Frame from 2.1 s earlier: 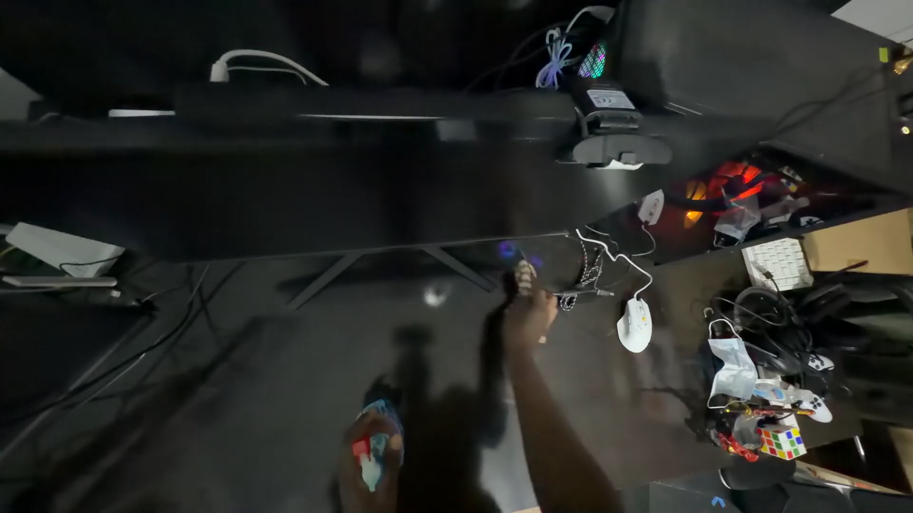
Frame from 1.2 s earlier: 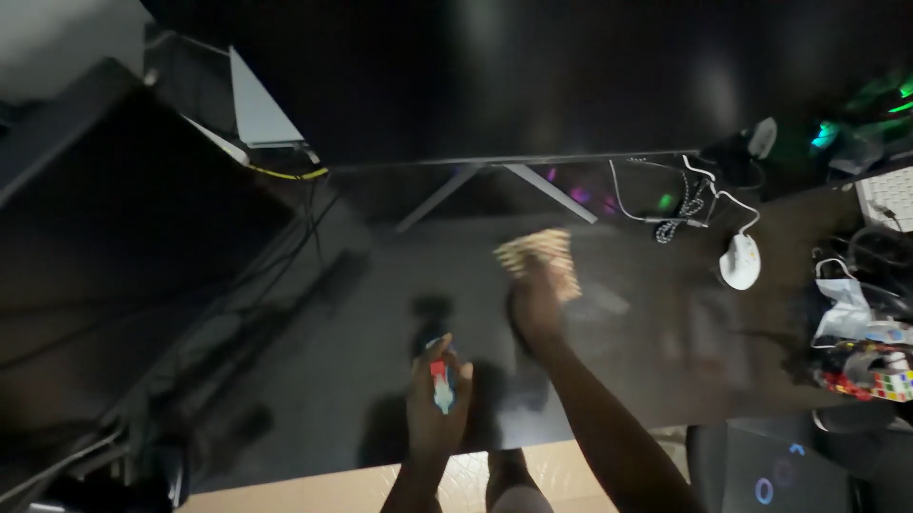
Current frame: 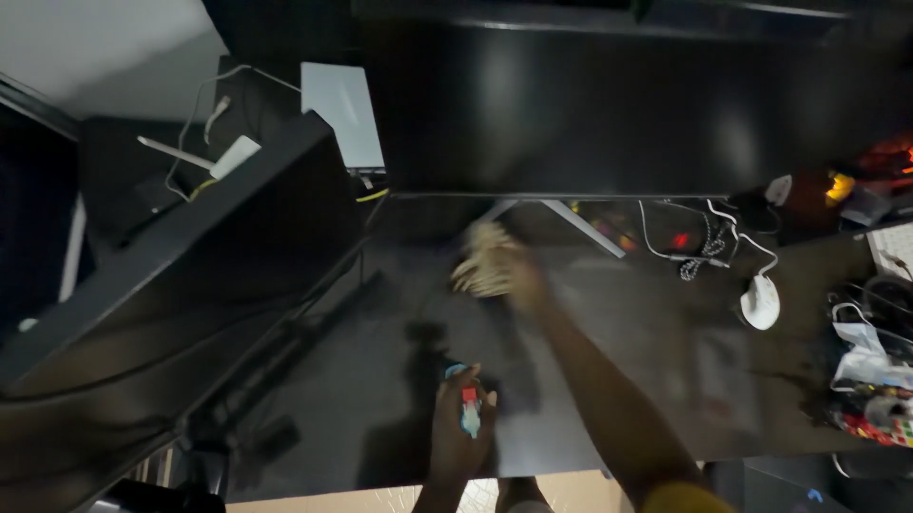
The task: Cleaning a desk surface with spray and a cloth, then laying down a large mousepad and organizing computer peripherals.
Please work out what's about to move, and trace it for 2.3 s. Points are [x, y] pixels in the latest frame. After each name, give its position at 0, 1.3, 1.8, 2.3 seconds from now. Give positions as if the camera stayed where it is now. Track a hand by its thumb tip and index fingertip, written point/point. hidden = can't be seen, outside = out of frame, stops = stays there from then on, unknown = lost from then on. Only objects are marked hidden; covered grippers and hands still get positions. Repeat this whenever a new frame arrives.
zigzag patterned cloth: [486, 261] [358, 436] [544, 426] [683, 416]
blue spray bottle with red nozzle: [465, 399] outside outside [493, 464]
left hand: [490, 398]/[477, 369] [290, 472]/[331, 503] [347, 507]/[334, 483] [513, 454]/[489, 409]
right hand: [497, 249]/[491, 246] [353, 469]/[338, 466] [537, 430]/[541, 435] [654, 427]/[673, 403]

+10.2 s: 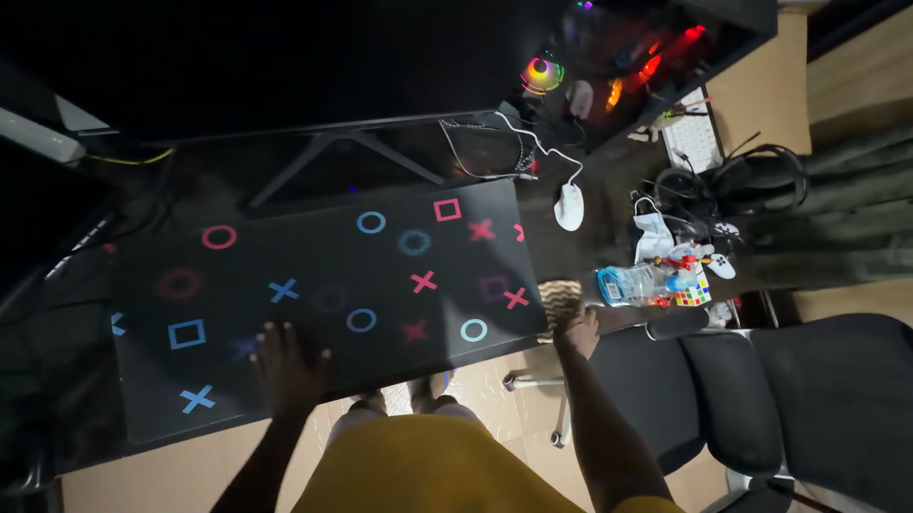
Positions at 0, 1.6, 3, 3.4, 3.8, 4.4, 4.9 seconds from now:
zigzag patterned cloth: [561, 306] [522, 286] [522, 286] [523, 282] [552, 287] [571, 232] [466, 315]
blue spray bottle with red nozzle: [642, 284] [642, 284] [459, 368] [463, 368] [478, 353] [470, 376] [419, 404]
left hand: [327, 355]/[287, 327] [425, 385]/[417, 337] [495, 366]/[470, 341] [493, 363]/[475, 354] [512, 336]/[492, 336] [497, 352]/[480, 345] [441, 383]/[427, 365]
right hand: [556, 321]/[578, 306] [502, 176]/[507, 171] [513, 333]/[499, 304] [544, 273]/[549, 277] [561, 283]/[565, 272] [575, 241]/[575, 233] [485, 319]/[470, 307]

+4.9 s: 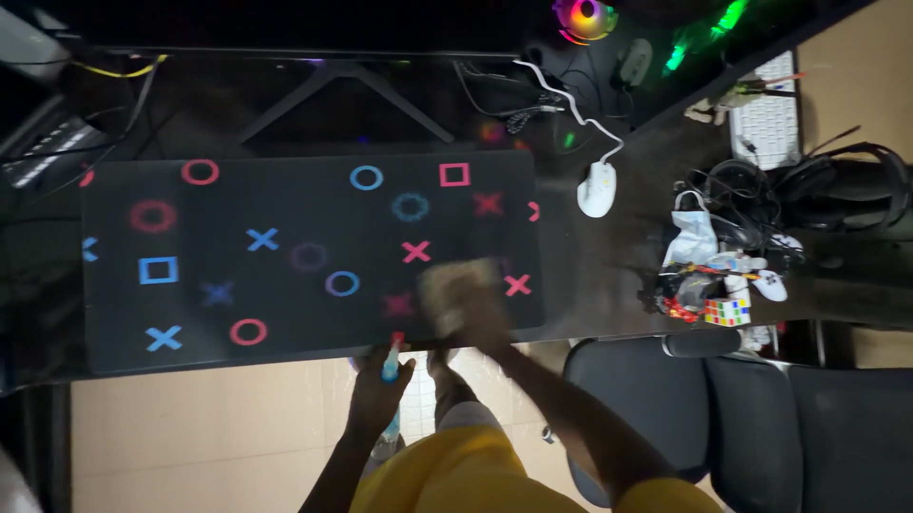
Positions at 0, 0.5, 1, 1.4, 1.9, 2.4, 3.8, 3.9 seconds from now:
zigzag patterned cloth: [459, 292] [553, 311] [505, 300] stops
blue spray bottle with red nozzle: [391, 379] [383, 366] [315, 369] [227, 414] [167, 457] [183, 401] [256, 366] [281, 352]
left hand: [413, 363]/[404, 340] [401, 355]/[390, 330] [325, 367]/[321, 359] [239, 399]/[240, 401] [130, 421]/[158, 423] [130, 355]/[156, 366] [202, 304]/[213, 318] [239, 302]/[246, 302]
right hand: [478, 300]/[463, 284] [521, 331]/[538, 298] [484, 308]/[500, 286] [482, 323]/[506, 278] [493, 335]/[514, 288] [498, 325]/[517, 290] [499, 315]/[515, 296] [501, 313]/[516, 295]

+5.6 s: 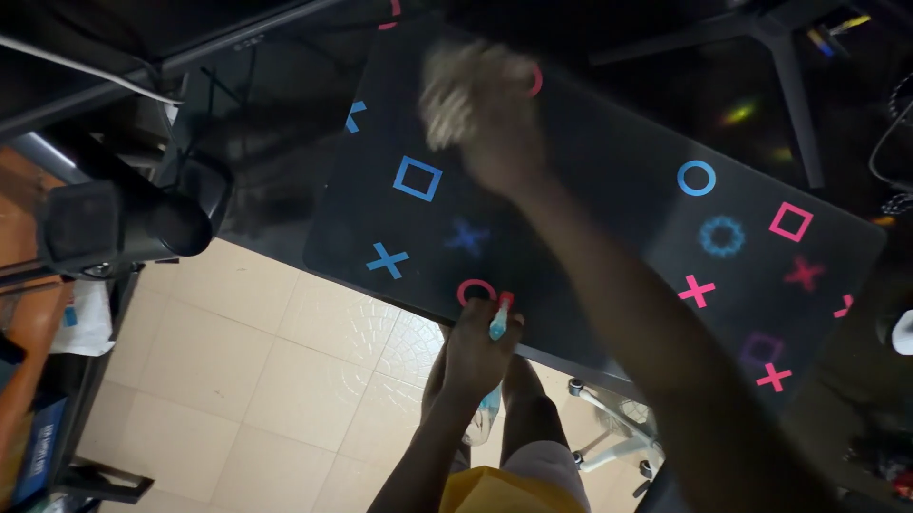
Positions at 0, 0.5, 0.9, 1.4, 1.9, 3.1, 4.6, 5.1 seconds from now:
zigzag patterned cloth: [464, 93] [441, 61] [527, 70] outside [534, 11] [439, 51] [417, 266] [414, 292]
blue spray bottle with red nozzle: [494, 363] [502, 356] [500, 349] [506, 344] [501, 348] [500, 350] [362, 356] [345, 348]
left hand: [520, 316]/[507, 323] [519, 314]/[502, 317] [516, 314]/[498, 317] [522, 317]/[504, 320] [518, 316]/[499, 322] [521, 318]/[500, 317] [373, 311]/[355, 290] [352, 307]/[337, 260]
right hand: [455, 123]/[454, 73] [436, 89]/[415, 44] [538, 89]/[521, 51] outside [529, 54]/outside [437, 111]/[401, 58] [416, 307]/[387, 262] [392, 330]/[382, 295]

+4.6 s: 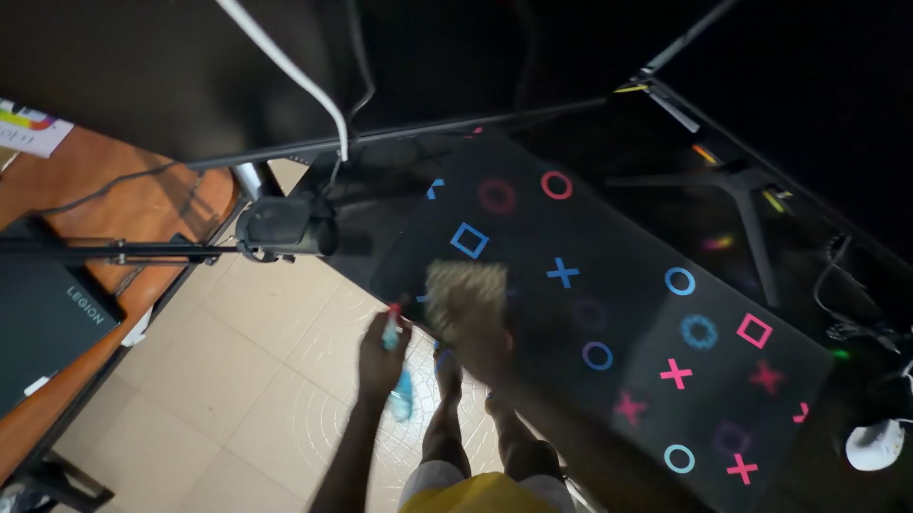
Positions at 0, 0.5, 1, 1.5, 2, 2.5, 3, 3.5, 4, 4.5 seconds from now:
zigzag patterned cloth: [465, 296] [450, 322] [557, 374] [476, 222] [446, 180] [388, 193] [423, 158] [494, 202] [600, 200] [562, 248]
blue spray bottle with red nozzle: [397, 368] [386, 357] [385, 344] [383, 333] [382, 332] [386, 335] [384, 335] [382, 334] [385, 335] [380, 340]
left hand: [415, 331]/[402, 313] [399, 324]/[395, 285] [396, 318]/[392, 280] [397, 317]/[389, 278] [400, 322]/[387, 283] [403, 321]/[389, 282] [400, 320]/[389, 279] [398, 323]/[389, 283] [399, 316]/[385, 278] [396, 320]/[379, 282]
right hand: [458, 327]/[442, 289] [425, 351]/[426, 319] [524, 382]/[536, 361] [469, 247]/[468, 216] [429, 210]/[440, 177] [377, 217]/[372, 194] [405, 166]/[392, 154] [476, 204]/[464, 199] [575, 205]/[587, 194] [559, 274]/[560, 238]

